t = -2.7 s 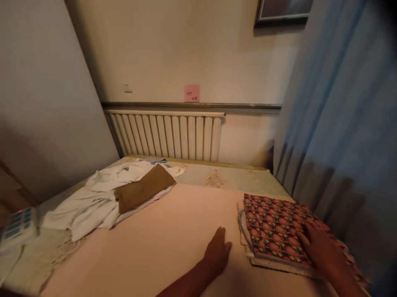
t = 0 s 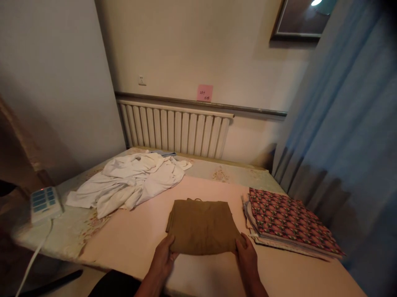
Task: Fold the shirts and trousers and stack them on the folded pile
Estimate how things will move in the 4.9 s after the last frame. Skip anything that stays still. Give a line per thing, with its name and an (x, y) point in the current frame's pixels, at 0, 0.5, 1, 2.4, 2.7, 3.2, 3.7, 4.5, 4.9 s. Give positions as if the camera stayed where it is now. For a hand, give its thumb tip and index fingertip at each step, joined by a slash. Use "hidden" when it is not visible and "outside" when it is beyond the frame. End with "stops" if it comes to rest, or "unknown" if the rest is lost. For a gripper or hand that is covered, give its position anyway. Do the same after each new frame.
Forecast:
brown drawstring trousers: (202, 227) (203, 213) (203, 195) (198, 197) (199, 196) (192, 193) (195, 216) (199, 227) (201, 233)
left hand: (176, 237)/(176, 233) (183, 217)/(182, 208) (184, 199)/(183, 196) (177, 211)/(177, 211) (177, 209)/(177, 210) (170, 204)/(176, 207) (176, 210)/(177, 213) (173, 241)/(176, 236) (169, 239)/(168, 235)
right hand: (237, 238)/(238, 233) (234, 226)/(235, 220) (232, 203)/(234, 199) (206, 183)/(204, 183) (207, 184)/(205, 183) (204, 207)/(202, 208) (204, 260)/(204, 250) (242, 259)/(242, 253) (246, 261)/(245, 254)

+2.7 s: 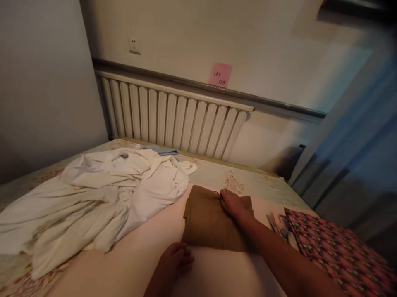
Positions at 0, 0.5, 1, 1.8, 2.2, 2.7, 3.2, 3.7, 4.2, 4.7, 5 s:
brown drawstring trousers: (216, 219) (219, 227) (228, 275) outside outside (238, 295) (238, 295) (238, 295) (233, 296) outside outside
left hand: (186, 248)/(185, 247) (176, 239)/(183, 243) (190, 263)/(190, 260) outside outside (195, 295)/(190, 267) outside/(200, 274) outside/(190, 271) (181, 285)/(178, 269) outside outside
right hand: (224, 199)/(221, 197) (239, 253)/(234, 253) outside outside outside outside/(292, 295) outside/(248, 292) outside/(263, 296) (273, 295)/(264, 275) (273, 290)/(266, 283) outside

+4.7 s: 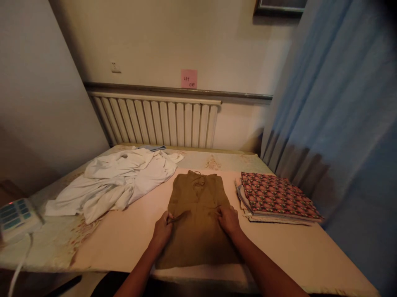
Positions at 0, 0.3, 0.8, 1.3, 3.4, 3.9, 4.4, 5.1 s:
brown drawstring trousers: (197, 217) (198, 216) (199, 216) (198, 218) (204, 260) (206, 267) (205, 255) (202, 223)
left hand: (169, 224)/(172, 221) (165, 251)/(172, 246) (171, 245)/(180, 233) (177, 243)/(183, 238) outside outside outside (181, 223)/(184, 228)
right hand: (222, 215)/(219, 213) (227, 231)/(223, 231) (220, 231)/(217, 226) (220, 229)/(214, 225) outside unknown

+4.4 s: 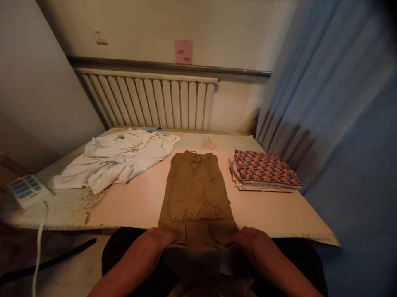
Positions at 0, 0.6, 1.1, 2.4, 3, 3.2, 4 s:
brown drawstring trousers: (196, 205) (197, 192) (197, 193) (194, 190) stops
left hand: (168, 244)/(180, 242) (177, 189)/(180, 193) (177, 184)/(179, 186) (184, 203)/(183, 193) (170, 223)/(182, 212) (166, 220)/(181, 210) (182, 226)/(190, 213)
right hand: (241, 242)/(232, 247) (224, 190)/(218, 191) (215, 181)/(213, 184) (211, 206)/(209, 194) (227, 223)/(217, 213) (229, 220)/(216, 211) (227, 228)/(218, 215)

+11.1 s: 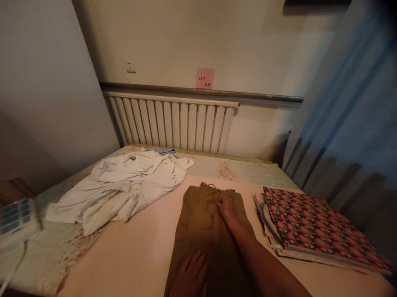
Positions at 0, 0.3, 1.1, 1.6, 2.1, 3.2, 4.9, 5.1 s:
brown drawstring trousers: (208, 238) (208, 238) (208, 238) (208, 238) (208, 238) (208, 238) (216, 276) (219, 296)
left hand: (200, 278)/(209, 263) (199, 280)/(210, 263) (206, 280)/(211, 264) (201, 281)/(211, 263) (206, 281)/(211, 263) outside outside outside

